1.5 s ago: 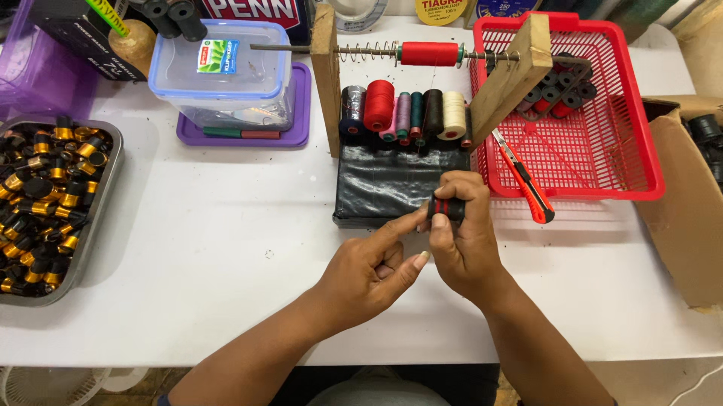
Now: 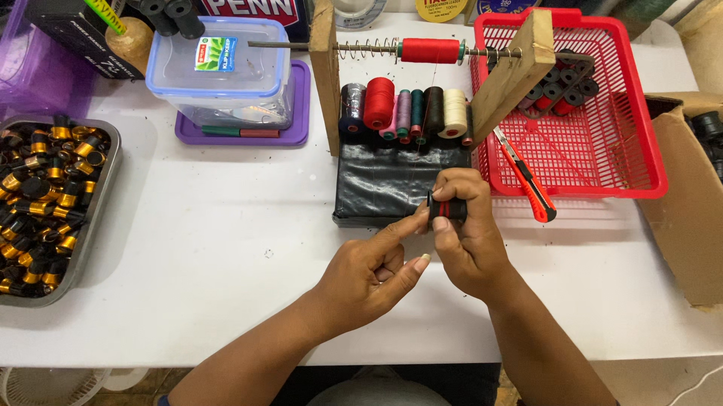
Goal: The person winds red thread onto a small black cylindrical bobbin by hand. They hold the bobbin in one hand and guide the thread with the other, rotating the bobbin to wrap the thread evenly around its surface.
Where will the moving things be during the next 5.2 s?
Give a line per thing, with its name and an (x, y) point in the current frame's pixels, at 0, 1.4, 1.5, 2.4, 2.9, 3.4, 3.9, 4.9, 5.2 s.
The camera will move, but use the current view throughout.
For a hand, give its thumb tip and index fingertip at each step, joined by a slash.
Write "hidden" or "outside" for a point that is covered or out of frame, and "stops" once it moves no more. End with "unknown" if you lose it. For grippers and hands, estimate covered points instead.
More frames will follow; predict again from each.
small black bobbin with red thread band: (447, 209) (450, 210) (449, 210) (439, 203) (445, 210) (445, 208) (451, 185) (442, 176) (443, 176)
left hand: (419, 261)/(429, 216) (421, 264)/(433, 217) (420, 262)/(430, 215) (410, 250)/(421, 207) (416, 260)/(428, 213) (419, 265)/(430, 213) (405, 238)/(420, 227) stops
right hand: (444, 218)/(441, 200) (452, 221)/(446, 203) (449, 221)/(445, 202) (427, 215)/(433, 179) (440, 220)/(439, 198) (441, 218)/(438, 193) (450, 199)/(446, 168) (441, 193)/(446, 164) (445, 187)/(447, 159)

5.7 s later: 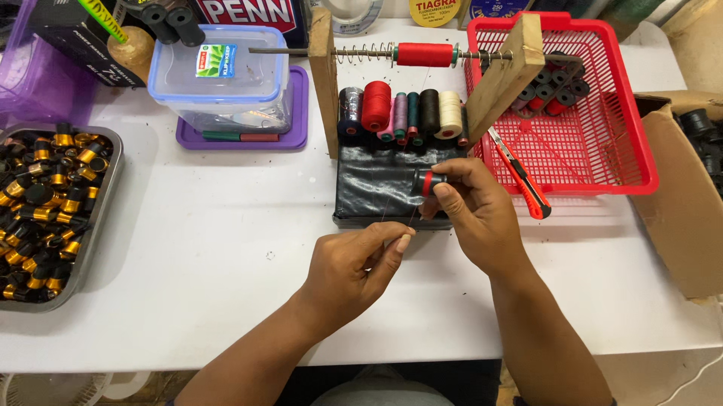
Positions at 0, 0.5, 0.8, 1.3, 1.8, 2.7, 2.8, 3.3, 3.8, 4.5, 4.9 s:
small black bobbin with red thread band: (429, 184) (415, 196) (412, 197) (411, 200) (398, 208) (393, 212) (394, 212) (388, 214) (393, 206) (395, 214) (391, 217)
left hand: (402, 237)/(414, 232) (393, 230)/(405, 226) (389, 227)/(402, 223) (388, 226)/(398, 222) (363, 206)/(373, 204) (355, 199)/(361, 200) (356, 200)/(362, 202) (354, 197)/(364, 203) (353, 194)/(366, 206) (353, 200)/(364, 207) (344, 197)/(353, 198)
right hand: (441, 185)/(435, 170) (418, 200)/(407, 181) (413, 213)/(407, 182) (410, 216)/(406, 185) (408, 226)/(403, 198) (407, 228)/(403, 203) (407, 230)/(404, 206) (399, 231)/(399, 202) (400, 223)/(403, 199) (397, 224)/(399, 202) (399, 228)/(394, 206)

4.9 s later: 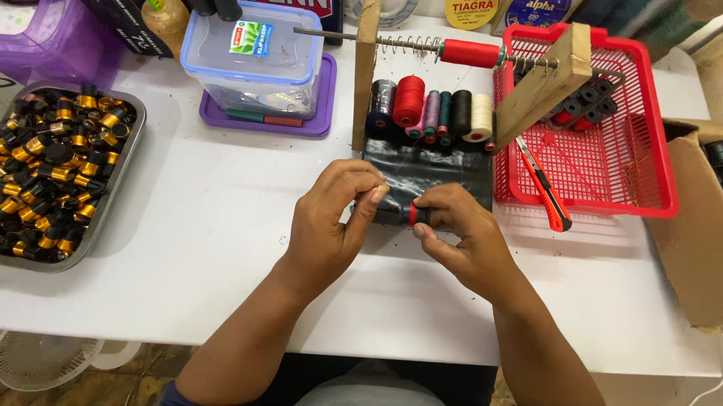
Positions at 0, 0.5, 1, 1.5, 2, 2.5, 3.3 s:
small black bobbin with red thread band: (415, 214) (415, 216) (412, 218) (414, 231) (432, 249) (521, 201) (477, 177)
left hand: (378, 187)/(385, 191) (375, 191)/(383, 193) (363, 175)/(372, 175) (364, 165)/(371, 167) (369, 171)/(378, 175) (408, 194)/(410, 202) (422, 227)/(420, 228)
right hand: (421, 226)/(419, 204) (422, 220)/(420, 205) (422, 227)/(413, 204) (423, 242)/(417, 215) (444, 260)/(436, 232) (550, 212)/(532, 187) (494, 177)/(488, 164)

